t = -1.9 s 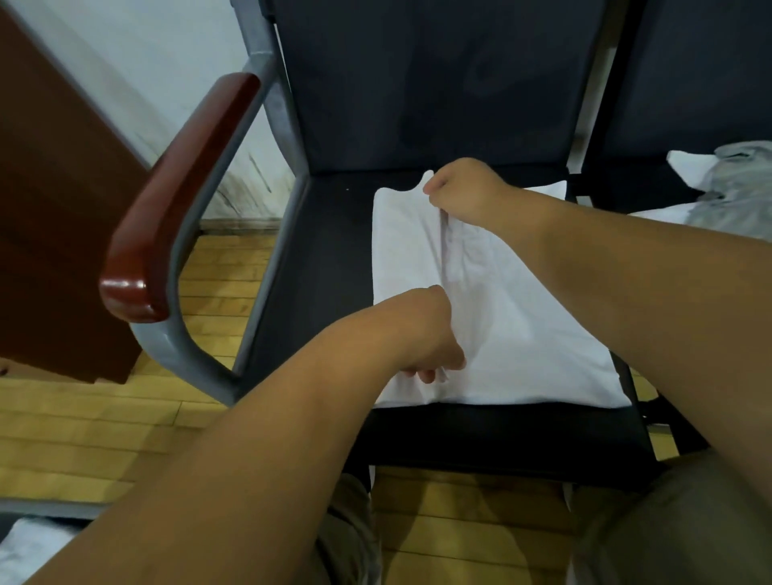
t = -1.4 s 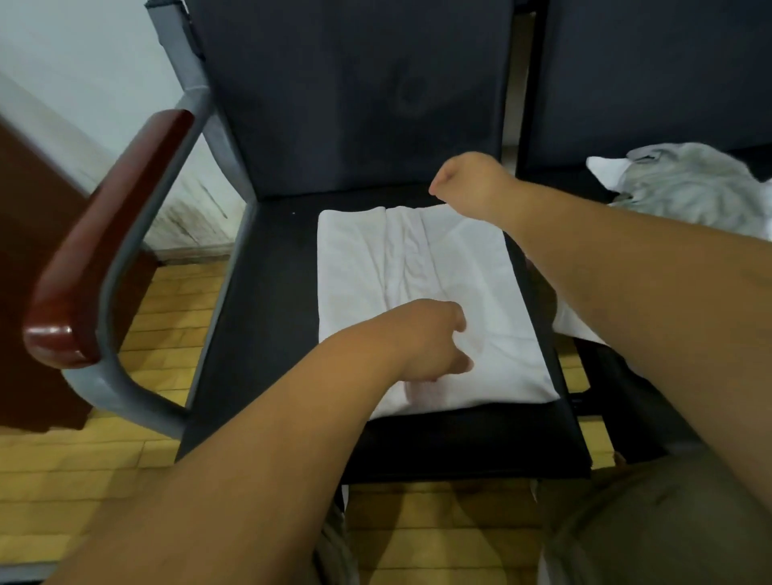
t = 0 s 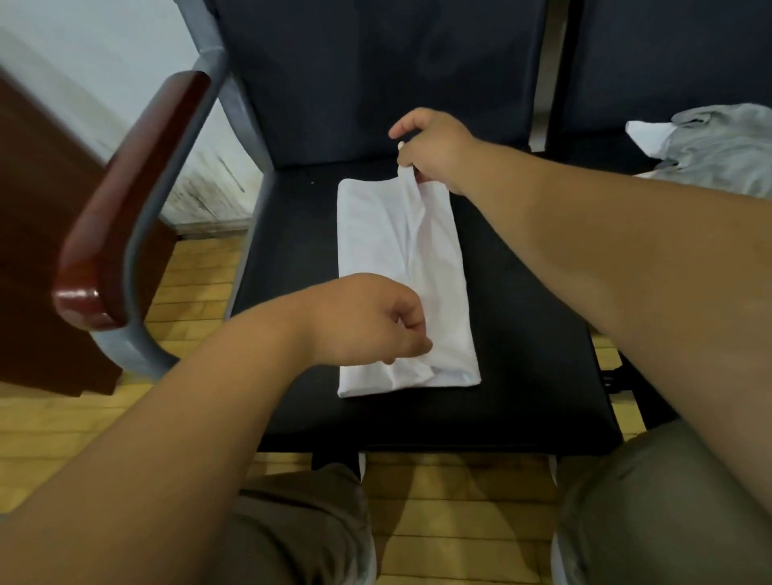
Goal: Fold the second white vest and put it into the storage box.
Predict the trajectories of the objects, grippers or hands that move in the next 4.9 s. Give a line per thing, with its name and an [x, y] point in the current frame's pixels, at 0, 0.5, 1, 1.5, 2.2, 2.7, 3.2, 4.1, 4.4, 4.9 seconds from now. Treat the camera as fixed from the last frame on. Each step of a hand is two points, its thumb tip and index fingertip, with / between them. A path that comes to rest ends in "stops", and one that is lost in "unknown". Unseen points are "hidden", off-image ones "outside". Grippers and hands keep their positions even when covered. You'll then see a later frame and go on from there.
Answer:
white vest: [408, 271] [391, 288] [387, 291] [386, 288] [389, 304] [405, 306] [399, 271] [398, 270] [385, 266] [283, 363]
left hand: [433, 338]/[423, 347] [370, 382]/[346, 395] [363, 362]/[332, 357] [359, 377]/[346, 367] [365, 392]/[374, 379] [355, 304]/[359, 290] [349, 217]/[337, 220] [358, 249]/[347, 234] [333, 233]/[338, 229] [215, 325]/[223, 294]
right hand: [407, 161]/[390, 136] [368, 172]/[350, 152] [439, 226]/[447, 214] [421, 359]/[454, 346] [445, 343]/[439, 316] [505, 274]/[459, 258] [420, 209]/[420, 200] [425, 222]/[441, 211] [453, 233]/[438, 215] [380, 294]/[344, 268]

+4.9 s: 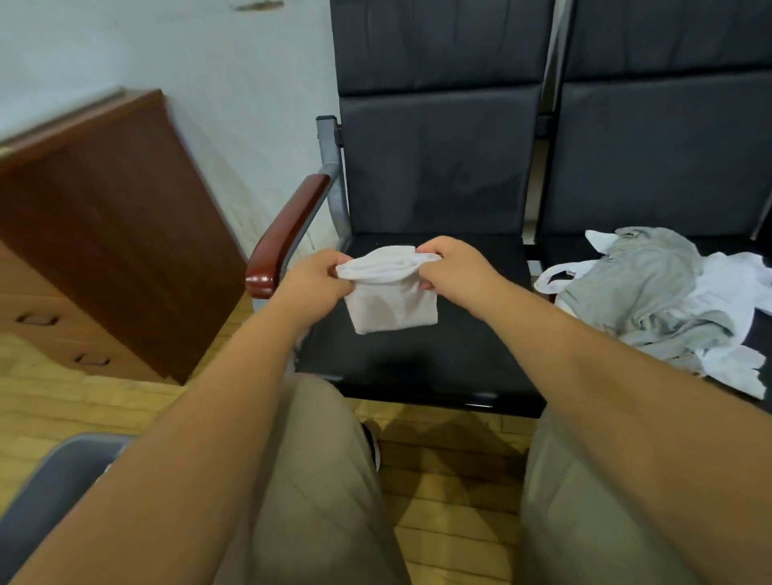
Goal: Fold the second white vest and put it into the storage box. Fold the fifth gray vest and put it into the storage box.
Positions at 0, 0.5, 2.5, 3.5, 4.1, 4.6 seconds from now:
white vest: [390, 289] [207, 340] [187, 555] hidden hidden hidden
gray vest: [639, 289] [639, 289] [639, 289] [639, 289] [638, 288] [619, 298]
left hand: [351, 283]/[357, 271] [173, 336]/[177, 328] [201, 456]/[212, 452] [544, 301]/[555, 306] [589, 325]/[597, 331] [577, 290]/[585, 291]
right hand: [429, 273]/[414, 264] [246, 291]/[240, 296] [225, 412]/[237, 421] [594, 294]/[591, 300] [660, 314]/[649, 303] [640, 289]/[606, 270]

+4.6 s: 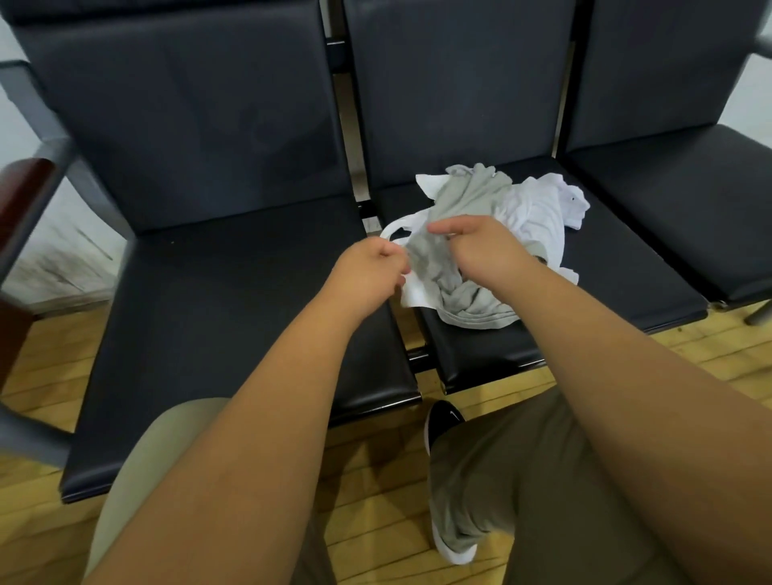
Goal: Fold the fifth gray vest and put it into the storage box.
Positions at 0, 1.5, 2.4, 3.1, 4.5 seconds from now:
gray vest: [446, 259] [279, 363] [261, 381] [212, 352] hidden
left hand: [402, 261]/[411, 260] [194, 263]/[193, 253] [190, 250]/[208, 273] [16, 220]/[48, 212] unknown
right hand: [464, 245]/[429, 230] [246, 290]/[249, 302] [229, 322]/[226, 303] [278, 339]/[299, 338] unknown

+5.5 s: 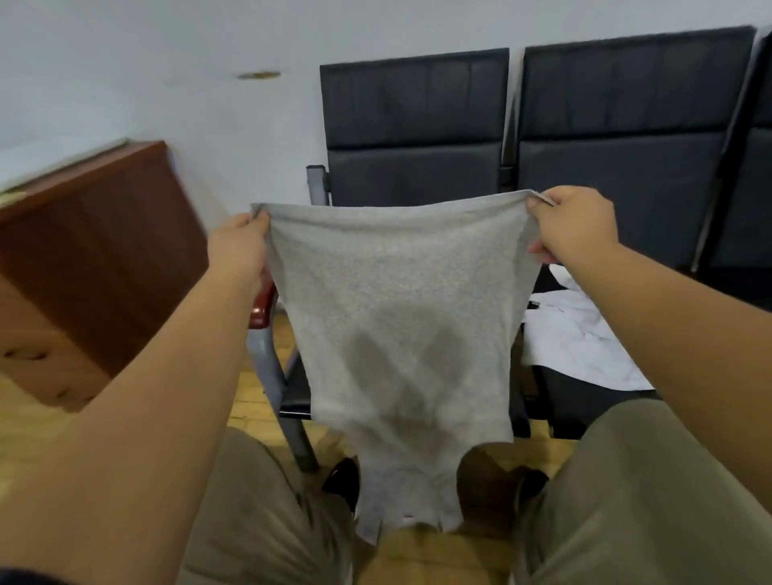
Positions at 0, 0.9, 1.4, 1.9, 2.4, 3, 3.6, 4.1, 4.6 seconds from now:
gray vest: [404, 344] [414, 353] [413, 366] [409, 356] [409, 356] [409, 356] [409, 356] [411, 355] [411, 369]
left hand: [268, 214]/[273, 227] [336, 252]/[330, 256] [337, 269]/[337, 275] [344, 278]/[350, 279] [356, 321]/[358, 325] [340, 420]/[365, 394] [361, 453]/[357, 458] [362, 454]/[362, 443] [363, 487]/[356, 479]
right hand: [535, 198]/[527, 210] [478, 251]/[481, 252] [481, 264]/[480, 260] [464, 274]/[465, 279] [470, 334]/[477, 339] [488, 401]/[483, 398] [446, 461]/[456, 471] [443, 471]/[445, 467] [455, 499]/[459, 501]

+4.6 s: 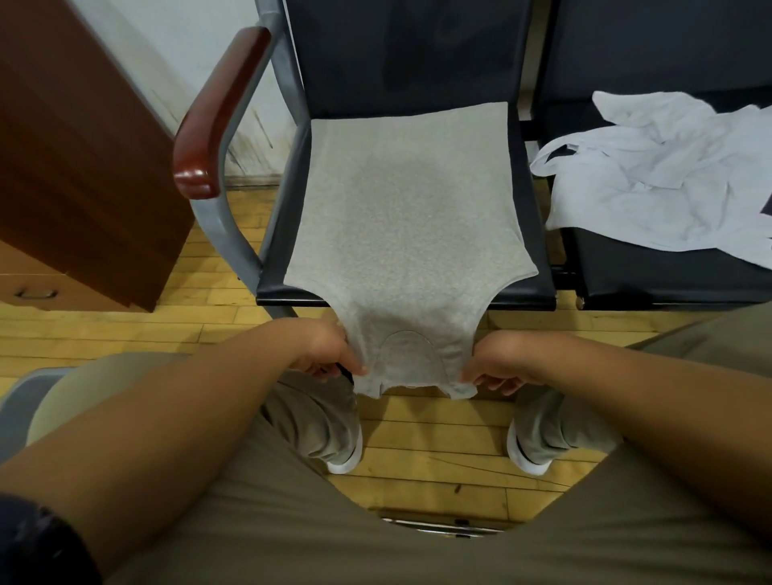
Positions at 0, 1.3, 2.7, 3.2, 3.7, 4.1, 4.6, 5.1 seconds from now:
gray vest: [413, 241] [407, 183] [412, 172] [409, 173] [408, 180] [410, 196] [407, 223] [407, 223]
left hand: [363, 374]/[355, 365] [355, 142]/[358, 147] [323, 208]/[318, 212] [311, 197]/[306, 192] [311, 240]/[294, 234] [298, 255]/[292, 249] [298, 263]/[292, 266] [306, 259]/[288, 268]
right hand: [466, 380]/[470, 380] [464, 128]/[460, 133] [495, 202]/[502, 198] [503, 193]/[506, 191] [504, 228]/[518, 228] [527, 246]/[530, 245] [503, 209]/[512, 213] [384, 187]/[391, 198]

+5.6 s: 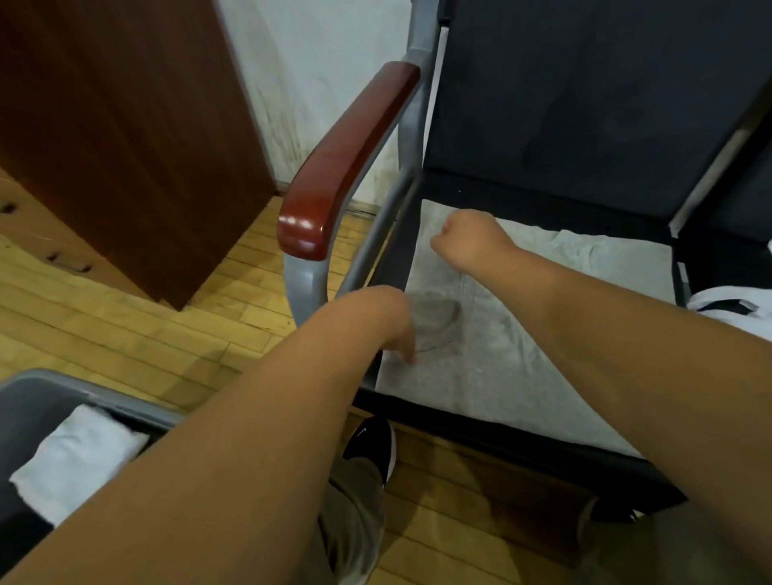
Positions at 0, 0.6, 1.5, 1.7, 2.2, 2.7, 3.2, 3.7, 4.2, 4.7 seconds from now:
gray vest: [507, 338] [509, 345] [579, 346] [574, 340] [561, 320] [560, 321] [581, 311] [551, 326] [538, 329] [538, 329]
left hand: [419, 359]/[392, 337] [408, 342]/[398, 339] [556, 391]/[540, 376] [571, 393]/[549, 392] [714, 464]/[732, 443] [713, 464]/[714, 452] [681, 413]/[688, 415] [538, 399]/[540, 395] [492, 417]/[478, 410] [499, 371]/[462, 365]
right hand: [436, 237]/[445, 249] [421, 222]/[424, 223] [549, 222]/[534, 222] [572, 223]/[557, 228] [673, 248]/[664, 235] [672, 267]/[667, 263] [651, 234]/[644, 218] [556, 203]/[551, 196] [542, 199]/[525, 190] [595, 299]/[590, 302]

